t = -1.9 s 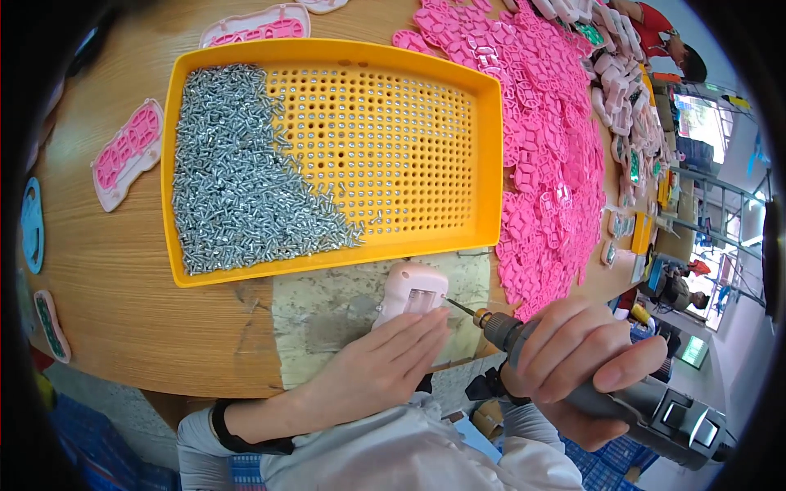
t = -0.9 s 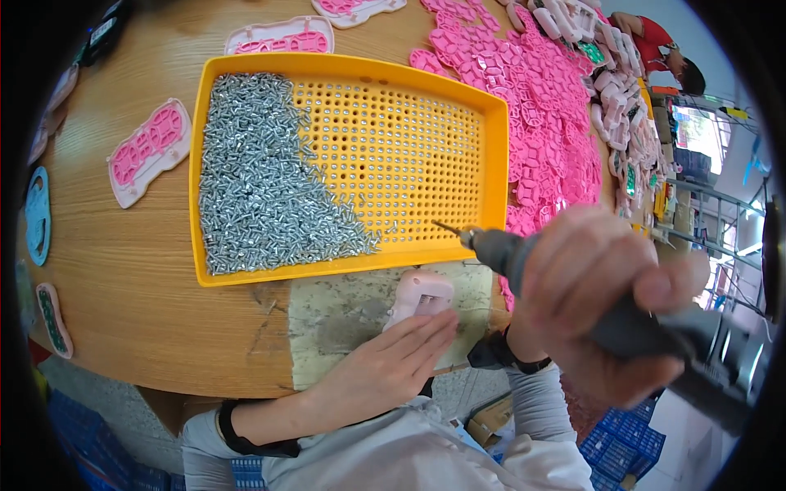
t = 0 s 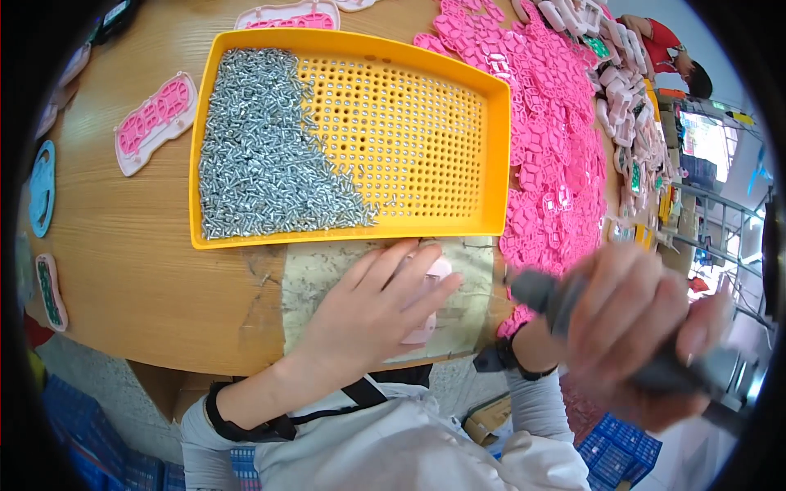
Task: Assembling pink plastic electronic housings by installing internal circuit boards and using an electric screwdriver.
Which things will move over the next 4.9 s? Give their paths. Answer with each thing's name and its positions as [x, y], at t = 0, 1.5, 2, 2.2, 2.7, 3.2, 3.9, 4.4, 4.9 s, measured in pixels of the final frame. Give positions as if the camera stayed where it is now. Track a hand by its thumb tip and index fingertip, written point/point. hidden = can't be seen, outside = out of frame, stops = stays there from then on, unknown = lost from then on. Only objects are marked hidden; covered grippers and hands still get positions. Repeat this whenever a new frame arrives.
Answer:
grey electric screwdriver: [632, 344] [624, 352] [607, 254] [600, 262] [613, 402] [499, 474] [501, 471] [531, 467] [565, 474]
left hand: [418, 341]/[457, 281] [423, 342]/[449, 284] [432, 354]/[457, 276] [431, 351]/[452, 275] [424, 349]/[456, 279] [424, 344]/[460, 279] [422, 363]/[460, 277] [427, 391]/[440, 363] [415, 398]/[415, 379]
right hand: [681, 434]/[684, 349] [645, 449]/[662, 352] [649, 274]/[588, 170] [634, 276]/[572, 175] [632, 480]/[649, 415] outside/[500, 460] outside/[517, 474] outside/[556, 472] outside

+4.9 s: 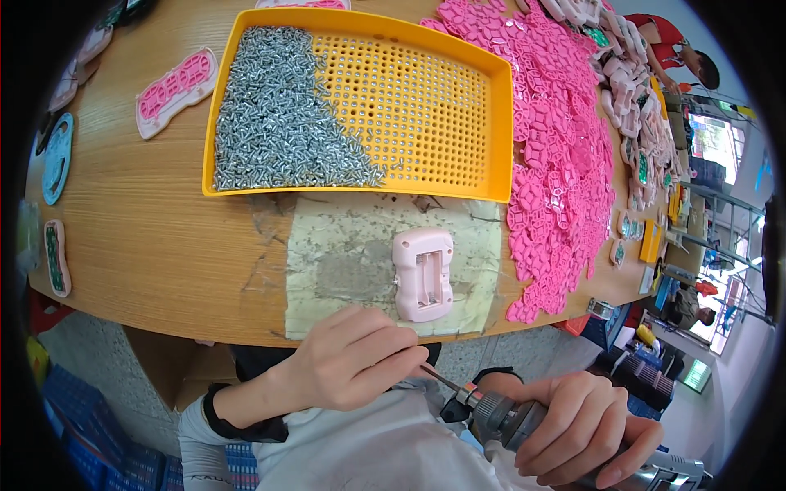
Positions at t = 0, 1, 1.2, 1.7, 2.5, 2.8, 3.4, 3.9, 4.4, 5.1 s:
grey electric screwdriver: [583, 448] [551, 432] [531, 429] [500, 434] [662, 280] [680, 241] stops
pale pink assembled housing: [424, 275] [426, 276] [424, 275] [426, 274] [396, 326] [388, 391] [404, 428] [392, 396] [411, 263] [190, 386]
left hand: [419, 375]/[419, 351] [411, 347]/[444, 287] [405, 337]/[450, 277] [406, 335]/[444, 275] [383, 373]/[422, 319] [338, 451]/[402, 375] [427, 451]/[415, 432] [426, 426]/[385, 407] [418, 290]/[407, 270] [206, 398]/[188, 374]
right hand: outside/[609, 483] [532, 474]/[555, 445] [487, 480]/[528, 430] [463, 468]/[471, 434] [609, 284]/[603, 208] [574, 318]/[626, 269] [413, 471]/[431, 413] [420, 446]/[441, 399] [427, 282]/[436, 252] [456, 363]/[448, 326]

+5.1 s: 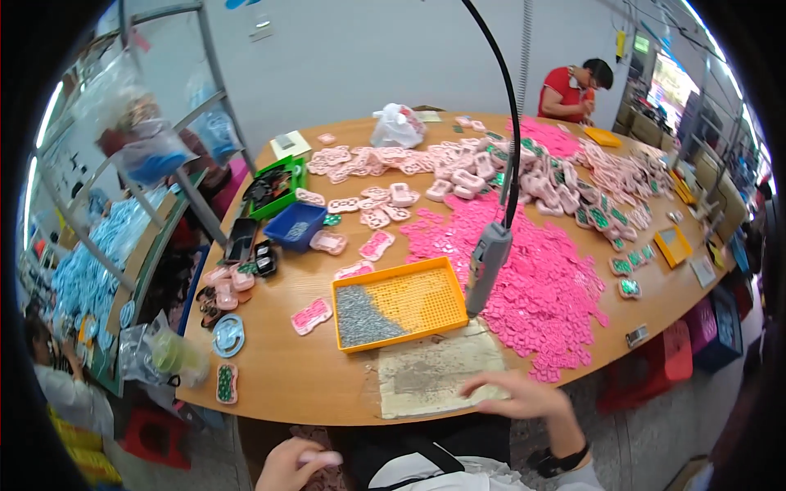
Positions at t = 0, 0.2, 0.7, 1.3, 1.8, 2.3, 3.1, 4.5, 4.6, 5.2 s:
housing front shell with pink buttons: [311, 315] [311, 315] [311, 315] [312, 323] [400, 388] [442, 369] hidden hidden hidden hidden
pink housing back shell with green circuit board: hidden hidden hidden [494, 170] [561, 271] [498, 379] [443, 378] stops
left hand: [330, 460]/[321, 447] [309, 460]/[297, 437] [336, 343]/[325, 325] [310, 342]/[291, 320] [390, 410]/[376, 385] [452, 414]/[456, 389] [435, 402]/[427, 357] [426, 403]/[436, 374] [426, 404]/[435, 375] [434, 405]/[453, 381]
right hand: [476, 404]/[465, 386] [547, 319]/[544, 312] [492, 209]/[497, 193] [486, 178]/[493, 163] [580, 268]/[554, 241] [507, 360]/[499, 354] [453, 399]/[452, 360] [462, 399]/[453, 362] stops

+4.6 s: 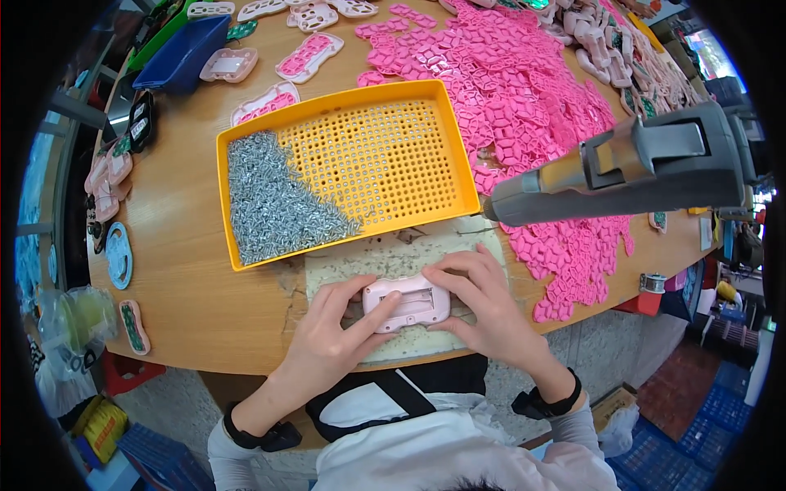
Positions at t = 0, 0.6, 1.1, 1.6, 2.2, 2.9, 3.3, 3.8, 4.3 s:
grey electric screwdriver: [620, 169] [620, 169] [620, 169] [620, 169] [586, 154] [403, 118] [414, 133] [539, 226] [539, 232]
pink housing back shell with green circuit board: [407, 302] [404, 296] [407, 288] [426, 272] [433, 285] [439, 291] [441, 293] [438, 292] [432, 293]
left hand: [384, 335]/[398, 298] [396, 339]/[428, 306] [417, 334]/[456, 302] [457, 308]/[488, 271] [455, 316]/[484, 278] [459, 324]/[480, 284] [462, 329]/[486, 292] [453, 328]/[469, 294] [449, 326]/[464, 294]
right hand: [439, 327]/[428, 276] [442, 325]/[427, 275] outside [670, 230]/[691, 209] [676, 142]/[600, 88] [444, 79]/[390, 78] [478, 77]/[424, 81] [581, 269]/[552, 211] [565, 271]/[542, 218]

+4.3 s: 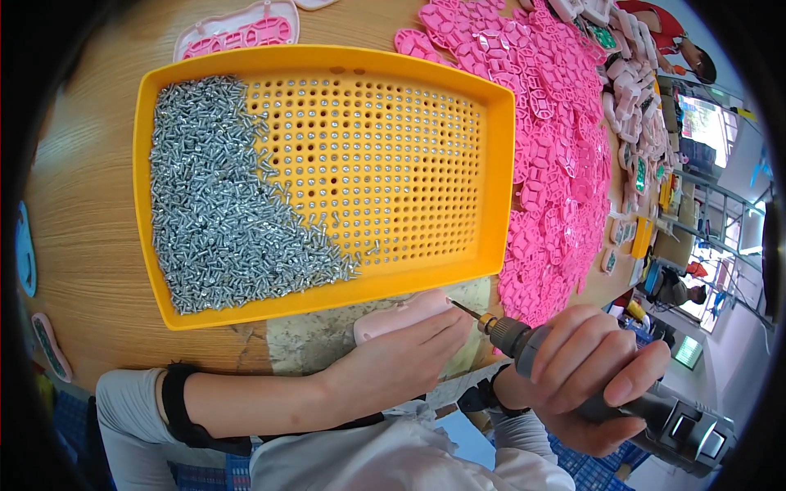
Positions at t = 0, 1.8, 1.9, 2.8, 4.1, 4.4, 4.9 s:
grey electric screwdriver: [608, 387] [625, 275] [640, 324] [534, 451] [624, 255] [641, 359] [562, 443]
pink housing back shell with green circuit board: [400, 318] [411, 312] [411, 312] [409, 312] [403, 314] [414, 337] [418, 335]
left hand: [418, 358]/[436, 324] [428, 352]/[461, 315] [429, 358]/[460, 319] [443, 329]/[446, 320] [429, 354]/[460, 317] [383, 371]/[457, 312] [381, 376]/[457, 310]
right hand: [628, 448]/[621, 385] [719, 423]/[717, 336] [703, 448]/[718, 381] outside [721, 311]/[671, 220] [693, 457]/[687, 409] outside/[536, 455]

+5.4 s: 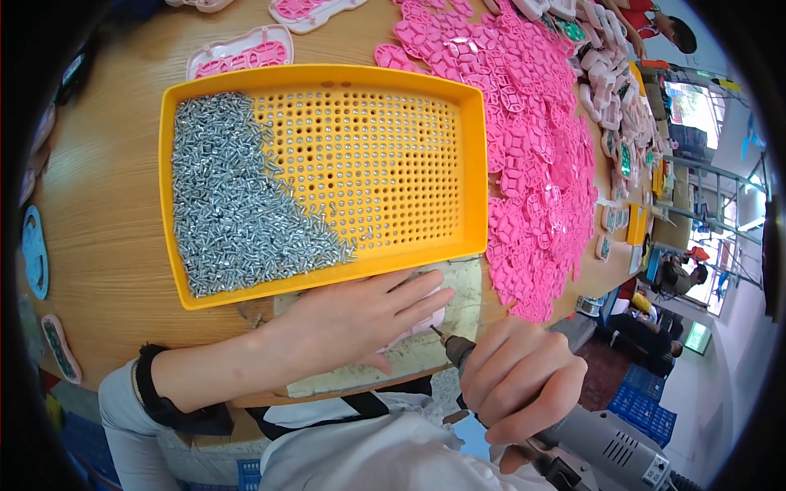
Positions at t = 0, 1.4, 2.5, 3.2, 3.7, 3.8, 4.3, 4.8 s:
grey electric screwdriver: [559, 423] [603, 274] [581, 438] [549, 452] [554, 450] [555, 450] [541, 439] [509, 455]
pink housing back shell with green circuit board: [415, 314] [407, 320] [417, 302] [417, 302] [417, 302] [417, 302] [417, 302] [426, 302]
left hand: [380, 366]/[444, 295] [384, 360]/[445, 290] [411, 374]/[437, 327] [350, 327]/[372, 293] [388, 383]/[375, 374] [382, 383]/[374, 375] [392, 357]/[419, 321] [386, 338]/[433, 304]
right hand: [510, 462]/[503, 431] [719, 384]/[715, 310] outside/[588, 452] outside/[541, 482] outside/[563, 488] outside outside/[539, 462] outside/[472, 456]

